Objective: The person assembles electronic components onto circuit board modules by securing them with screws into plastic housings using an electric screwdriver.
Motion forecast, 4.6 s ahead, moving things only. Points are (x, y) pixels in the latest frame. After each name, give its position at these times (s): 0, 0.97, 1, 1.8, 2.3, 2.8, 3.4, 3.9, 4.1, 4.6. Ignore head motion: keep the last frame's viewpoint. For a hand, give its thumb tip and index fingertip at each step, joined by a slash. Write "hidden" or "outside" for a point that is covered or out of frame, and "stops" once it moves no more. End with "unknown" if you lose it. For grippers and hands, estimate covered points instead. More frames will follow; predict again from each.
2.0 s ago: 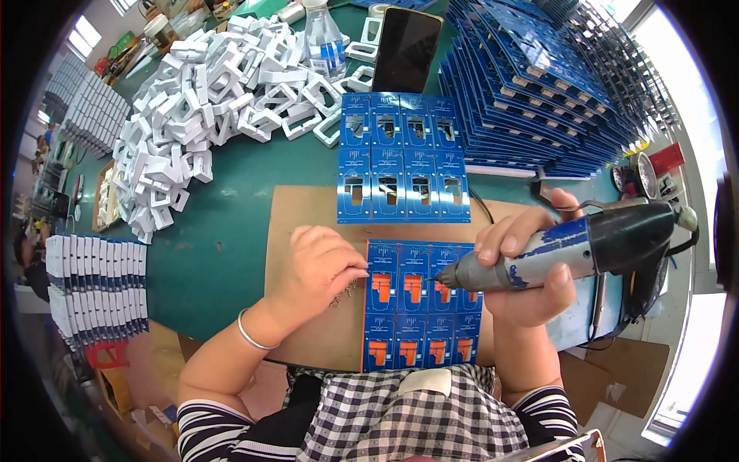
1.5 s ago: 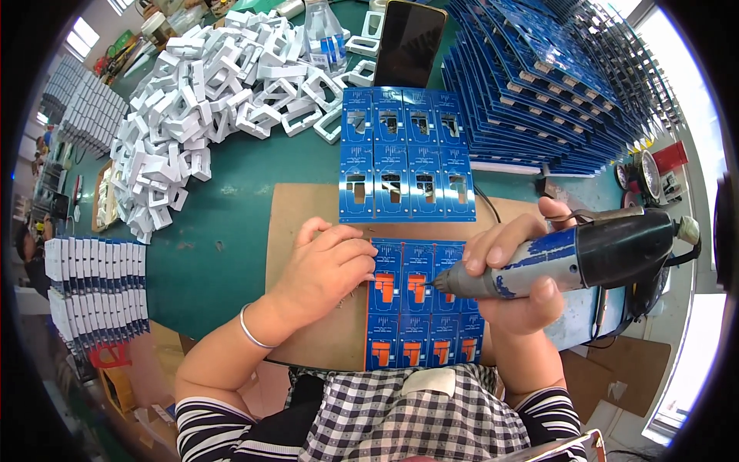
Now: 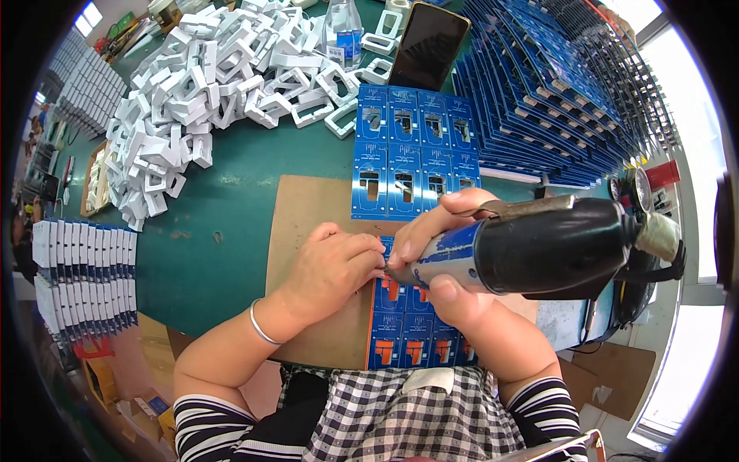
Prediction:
grey, blue and black electric screwdriver: (508, 251) (506, 223) (497, 218) (562, 265) (549, 269) (512, 273) (528, 216) (583, 274) (583, 271) (572, 271)
left hand: (376, 272)/(373, 265) (351, 288)/(356, 285) (355, 282)/(359, 279) (388, 267)/(398, 261) (389, 272)/(400, 264) (356, 244)/(360, 235) (319, 261)/(324, 255) (389, 271)/(397, 265) stops
right hand: (417, 305)/(440, 194) (467, 244)/(463, 175) (463, 243)/(461, 177) (518, 283)/(538, 193) (484, 295)/(512, 194) (409, 299)/(433, 236) (535, 215)/(518, 173) (576, 291)/(568, 224) (573, 292)/(568, 221) (556, 291)/(555, 218)

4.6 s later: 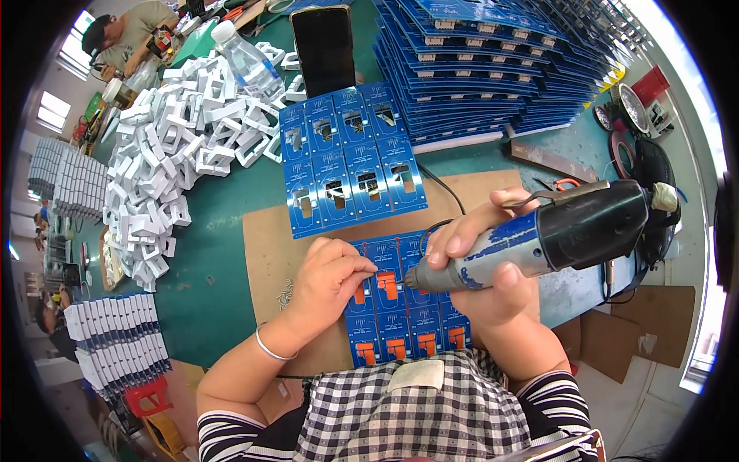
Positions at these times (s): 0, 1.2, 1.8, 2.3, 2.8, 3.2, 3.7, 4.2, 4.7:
grey, blue and black electric screwdriver: (529, 243) (505, 262) (490, 248) (438, 229) (441, 210) (547, 214) (572, 248) (561, 248) (518, 253)
left hand: (364, 274)/(368, 267) (366, 277)/(371, 267) (368, 274)/(371, 267) (285, 267)/(285, 260) (288, 290)/(293, 285) (271, 280)/(272, 273) (383, 271)/(388, 265) stops
right hand: (499, 276)/(498, 180) (427, 318)/(445, 192) (411, 299)/(428, 190) (353, 283)/(370, 170) (376, 269)/(391, 180) (562, 225)/(531, 158) (575, 272)/(553, 192) (515, 276)/(519, 183) (417, 285)/(443, 188)

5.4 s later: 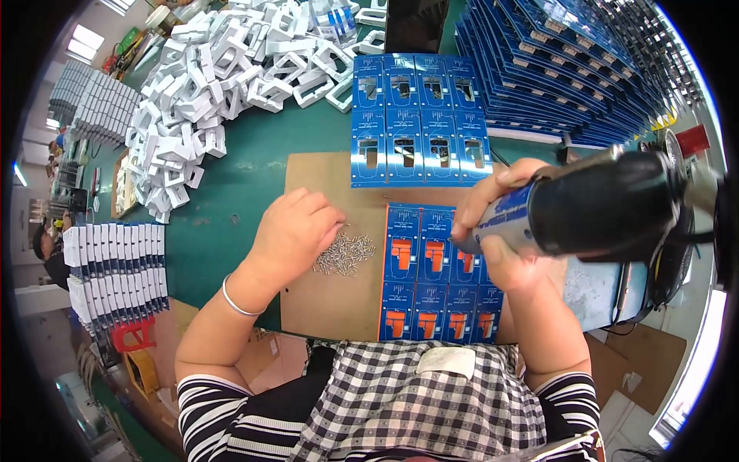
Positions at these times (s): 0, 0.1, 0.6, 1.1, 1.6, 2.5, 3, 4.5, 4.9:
grey, blue and black electric screwdriver: (560, 215) (558, 202) (609, 224) (621, 252) (597, 255) (578, 217) (571, 210) (603, 273) (572, 269)
left hand: (333, 224)/(336, 219) (339, 230)/(341, 225) (408, 250)/(416, 244) (436, 241)/(443, 234) (437, 247)/(448, 234) (370, 209)/(380, 198) (354, 209)/(359, 203) (463, 243)/(469, 236) (458, 248)/(459, 245)
right hand: (461, 249)/(493, 170) (493, 234)/(509, 152) (623, 231)/(608, 168) (601, 272)/(607, 186) (525, 275)/(562, 177) (513, 252)/(526, 163) (583, 201)/(565, 171) (527, 276)/(583, 184) (494, 269)/(549, 199)

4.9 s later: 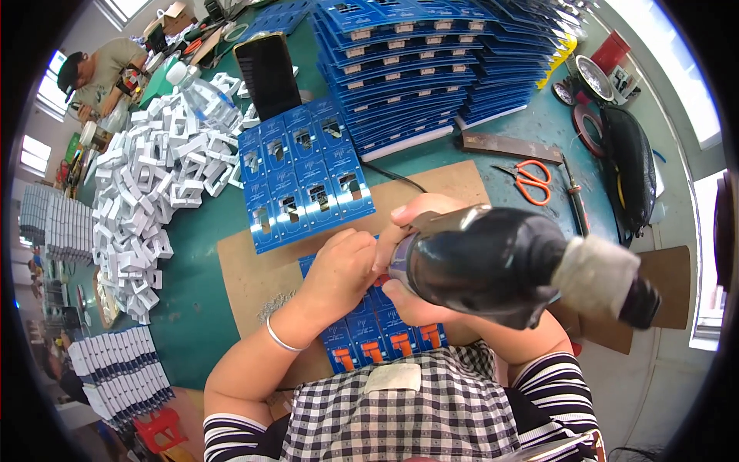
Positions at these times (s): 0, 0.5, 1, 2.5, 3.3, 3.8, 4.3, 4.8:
grey, blue and black electric screwdriver: (468, 261) (465, 196) (526, 218) (492, 244) (495, 182) (547, 217) (566, 217) (573, 222)
left hand: (380, 271)/(377, 269) (283, 287)/(284, 281) (288, 295)/(291, 289) (385, 265)/(391, 253) (299, 289)/(299, 283) (285, 298)/(285, 294) (370, 272)/(370, 267) (410, 260)/(412, 254)
right hand: (389, 287)/(400, 208) (415, 229)/(431, 158) (511, 234)/(502, 161) (405, 275)/(427, 199) (497, 174)/(479, 138) (523, 241)/(518, 166) (560, 226)/(551, 168) (552, 233)/(552, 173)

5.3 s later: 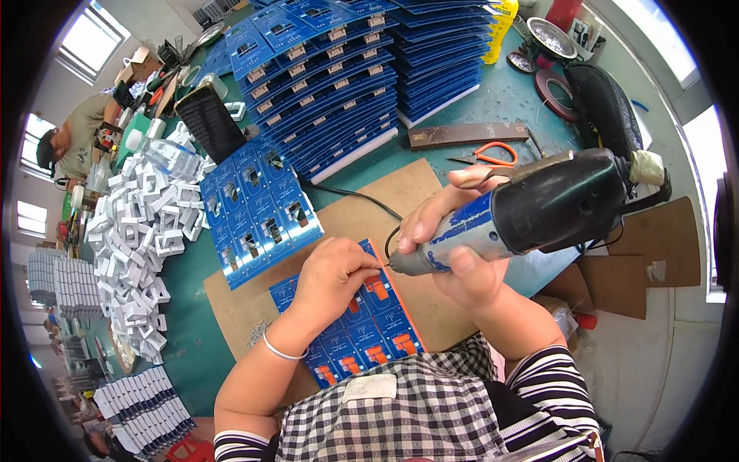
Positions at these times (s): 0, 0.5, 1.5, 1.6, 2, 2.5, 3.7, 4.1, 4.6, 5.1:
grey, blue and black electric screwdriver: (502, 219) (500, 218) (446, 245) (433, 242) (433, 200) (451, 200) (332, 349) (330, 352) (328, 349) (285, 371)
left hand: (371, 273)/(373, 266) (370, 273)/(372, 267) (372, 272)/(367, 267) (371, 274)/(366, 268) (248, 305)/(243, 298) (286, 320)/(287, 319) (318, 361)/(318, 354) (316, 345)/(310, 340) stops
right hand: (432, 264)/(448, 164) (443, 255)/(455, 157) (361, 286)/(359, 221) (358, 287)/(353, 227) (406, 242)/(392, 147) (446, 185)/(425, 129) (319, 394)/(310, 269) (318, 388)/(301, 286) (318, 388)/(289, 286) (276, 397)/(236, 310)

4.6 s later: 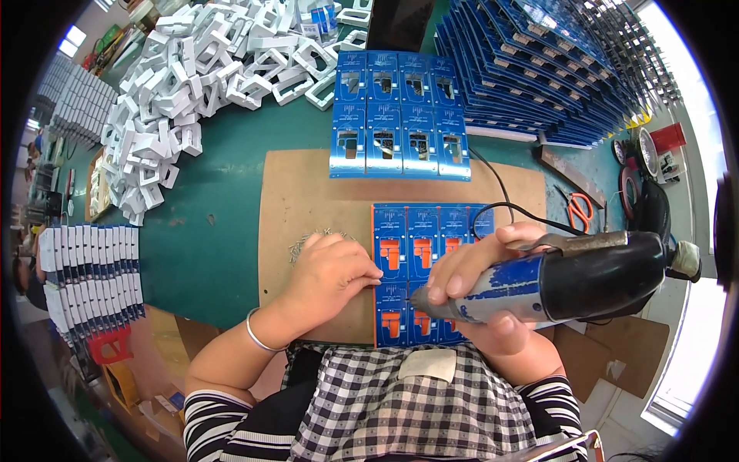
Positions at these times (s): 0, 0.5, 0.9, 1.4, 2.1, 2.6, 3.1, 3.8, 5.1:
grey, blue and black electric screwdriver: (540, 286) (510, 298) (490, 294) (484, 255) (579, 309) (580, 312) (551, 299) (523, 324) (600, 284)
left hand: (372, 282)/(375, 277) (374, 278)/(374, 274) (377, 279)/(376, 274) (275, 234)/(273, 228) (344, 269)/(349, 262) (381, 281)/(390, 273) (387, 282)/(397, 269) (391, 281)/(396, 270) (394, 275)/(398, 271)
right hand: (482, 330)/(504, 211) (409, 334)/(449, 203) (388, 325)/(416, 229) (387, 298)/(418, 198) (507, 335)/(561, 228) (488, 330)/(552, 234) (462, 323)/(503, 239) (424, 339)/(467, 264) (583, 305)/(583, 223)

